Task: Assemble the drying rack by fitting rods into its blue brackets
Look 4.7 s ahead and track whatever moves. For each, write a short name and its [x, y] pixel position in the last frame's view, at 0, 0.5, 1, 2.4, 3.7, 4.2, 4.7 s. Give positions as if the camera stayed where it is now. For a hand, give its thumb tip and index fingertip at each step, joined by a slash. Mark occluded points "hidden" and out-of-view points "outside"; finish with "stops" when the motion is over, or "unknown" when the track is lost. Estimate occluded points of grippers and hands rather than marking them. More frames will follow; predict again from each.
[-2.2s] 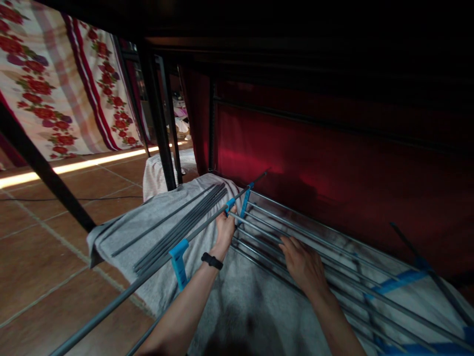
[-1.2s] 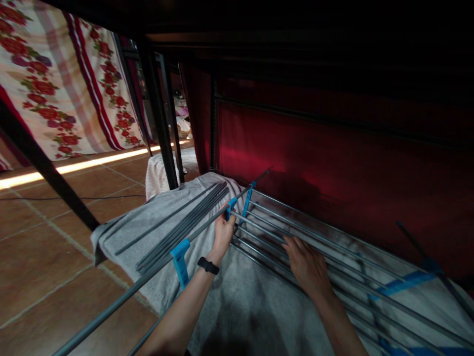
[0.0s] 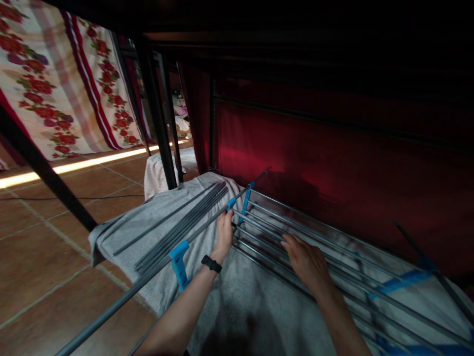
metal drying rack with blue brackets: [296, 253] [298, 253] [297, 252] [304, 253] stops
left hand: [230, 211]/[234, 208] [226, 217]/[224, 207] [272, 237]/[274, 228] [279, 240]/[272, 235] unknown
right hand: [285, 245]/[281, 239] [306, 260]/[309, 248] [312, 261]/[313, 254] [346, 281]/[347, 266] [372, 287]/[367, 281] [379, 281]/[376, 286] [379, 286]/[371, 284]

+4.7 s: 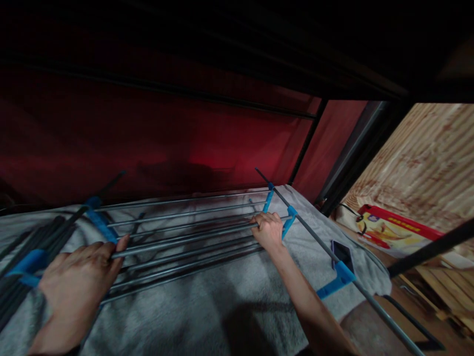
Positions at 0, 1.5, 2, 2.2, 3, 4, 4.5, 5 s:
metal drying rack with blue brackets: [200, 240] [196, 247] [196, 248] [196, 248] [198, 242] [199, 242] [197, 225] [201, 220]
left hand: [123, 249]/[114, 260] [124, 248]/[119, 259] [123, 247]/[120, 259] [122, 247]/[119, 259] [117, 255]/[117, 255] [19, 266]/[36, 249] [54, 241]/[65, 232] [64, 240]/[71, 227]
right hand: [255, 222]/[252, 224] [257, 224]/[258, 222] [257, 224]/[258, 223] [257, 225]/[257, 223] [256, 225]/[254, 222] [299, 213]/[297, 212] [286, 200]/[286, 200] [284, 201]/[284, 200]

